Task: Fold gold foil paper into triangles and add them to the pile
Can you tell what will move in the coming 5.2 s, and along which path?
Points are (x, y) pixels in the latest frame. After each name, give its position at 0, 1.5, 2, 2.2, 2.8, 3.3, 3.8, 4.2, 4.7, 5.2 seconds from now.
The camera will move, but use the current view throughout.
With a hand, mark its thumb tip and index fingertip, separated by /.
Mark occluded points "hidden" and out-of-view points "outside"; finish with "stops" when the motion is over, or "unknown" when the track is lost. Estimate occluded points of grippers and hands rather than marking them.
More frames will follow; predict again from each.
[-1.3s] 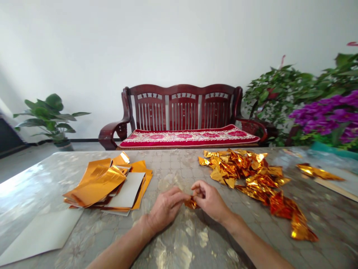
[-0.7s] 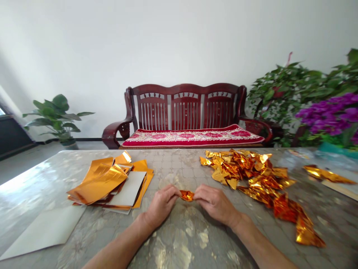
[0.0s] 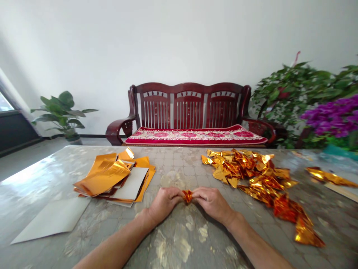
small folded gold foil triangle: (187, 197) (189, 202) (188, 201) (189, 197) (263, 170) hidden hidden hidden hidden hidden
thin bunch of gold foil sheets: (107, 177) (107, 177) (107, 177) (107, 177) (107, 177) (114, 172) (112, 170) (136, 171) (189, 185) (186, 191)
left hand: (184, 197)/(187, 200) (187, 199)/(185, 207) (185, 200)/(185, 208) (184, 197)/(187, 200) (179, 197)/(185, 194) (120, 173)/(118, 169) (118, 173)/(118, 177) (142, 174)/(147, 171) (182, 184)/(185, 175) (175, 183)/(176, 180)
right hand: (195, 198)/(189, 199) (193, 196)/(190, 203) (193, 197)/(187, 203) (194, 194)/(188, 198) (259, 168)/(261, 166) (220, 177)/(214, 176) (218, 180)/(212, 181) (210, 182)/(205, 182) (195, 186)/(201, 196) (196, 189)/(205, 195)

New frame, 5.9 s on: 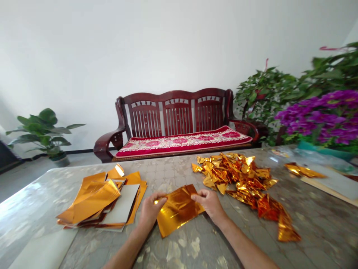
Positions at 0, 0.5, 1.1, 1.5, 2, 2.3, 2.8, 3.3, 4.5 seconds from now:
gold foil sheet with white back: (182, 208) (194, 191) (187, 194) (182, 200) (181, 202) (182, 199) (181, 193) (180, 192) (183, 192)
thin bunch of gold foil sheets: (175, 211) (144, 182) (107, 193) (105, 198) (104, 200) stops
left hand: (166, 199)/(167, 197) (132, 179)/(131, 175) (101, 195)/(104, 191) (122, 205)/(121, 207) (164, 211)/(166, 190) (173, 196)/(179, 194) (181, 210)/(184, 206) (179, 204)/(181, 207) (176, 201)/(174, 206)
right hand: (191, 194)/(197, 201) (206, 184)/(203, 182) (199, 194)/(193, 191) (194, 201)/(186, 200) (190, 206)/(182, 204) (190, 204)/(183, 202) (188, 203)/(185, 204) (193, 204)/(186, 200) (193, 197)/(196, 203)

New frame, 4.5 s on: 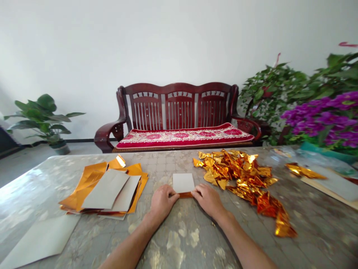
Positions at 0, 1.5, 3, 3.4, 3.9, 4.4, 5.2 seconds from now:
left hand: (177, 194)/(175, 198) (177, 194)/(172, 198) (179, 206)/(186, 197) (175, 207)/(180, 199) (173, 211)/(177, 207) (176, 203)/(178, 203) (179, 195)/(180, 196)
right hand: (193, 190)/(196, 196) (195, 193)/(197, 197) (190, 195)/(189, 197) (194, 198)/(191, 201) (204, 191)/(200, 194) (198, 193)/(199, 195) (199, 189)/(199, 189)

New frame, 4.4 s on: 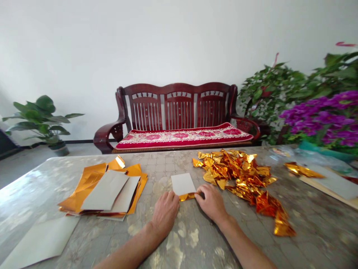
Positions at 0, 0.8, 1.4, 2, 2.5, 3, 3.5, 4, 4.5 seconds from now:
left hand: (176, 203)/(177, 204) (178, 196)/(179, 197) (187, 206)/(189, 202) (181, 199)/(183, 200) (179, 195)/(180, 197) (177, 195)/(177, 202) (176, 194)/(174, 199) stops
right hand: (197, 193)/(198, 196) (198, 189)/(198, 189) (191, 190)/(191, 196) (188, 195)/(184, 194) (191, 194)/(190, 197) (190, 196)/(190, 200) (191, 194)/(190, 197) stops

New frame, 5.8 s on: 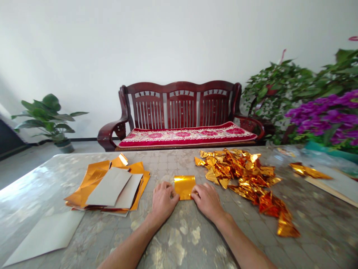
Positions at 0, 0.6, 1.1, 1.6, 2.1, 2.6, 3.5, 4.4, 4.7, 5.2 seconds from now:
left hand: (176, 195)/(174, 198) (176, 195)/(174, 192) (184, 198)/(188, 198) (184, 205)/(187, 203) (183, 208)/(188, 202) (184, 208)/(188, 199) (176, 210)/(183, 199) (174, 207)/(183, 196) stops
right hand: (193, 192)/(194, 195) (194, 193)/(194, 195) (194, 193)/(194, 195) (194, 192)/(194, 194) (195, 192)/(195, 194) (191, 193)/(194, 192) (204, 188)/(201, 189) (196, 197)/(193, 195) (195, 195)/(193, 196) (194, 191)/(195, 196)

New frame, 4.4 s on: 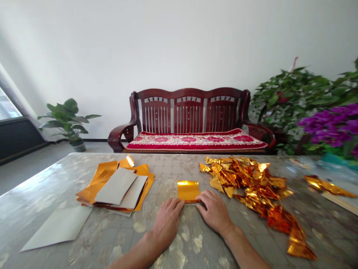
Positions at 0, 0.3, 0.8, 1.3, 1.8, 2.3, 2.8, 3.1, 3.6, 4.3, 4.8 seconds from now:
gold foil sheet with white back: (189, 192) (188, 192) (188, 191) (186, 194) (181, 190) (187, 193) (188, 189) (190, 188) (186, 193) (184, 196) (188, 196)
left hand: (176, 211)/(186, 202) (176, 211)/(185, 200) (177, 210)/(185, 200) (178, 202)/(182, 203) (173, 196)/(174, 197) (182, 207)/(186, 210) (189, 213)/(191, 211) (190, 215)/(192, 214) (187, 214)/(190, 212) (182, 203)/(184, 206) (184, 204)/(186, 207)
right hand: (200, 203)/(197, 201) (198, 202)/(197, 202) (198, 198)/(198, 203) (198, 197)/(196, 196) (194, 204)/(191, 203) (190, 204)/(192, 208) (197, 196)/(199, 206) (201, 194)/(199, 198) (205, 195)/(200, 194) (197, 201)/(192, 200) (195, 205)/(197, 210)

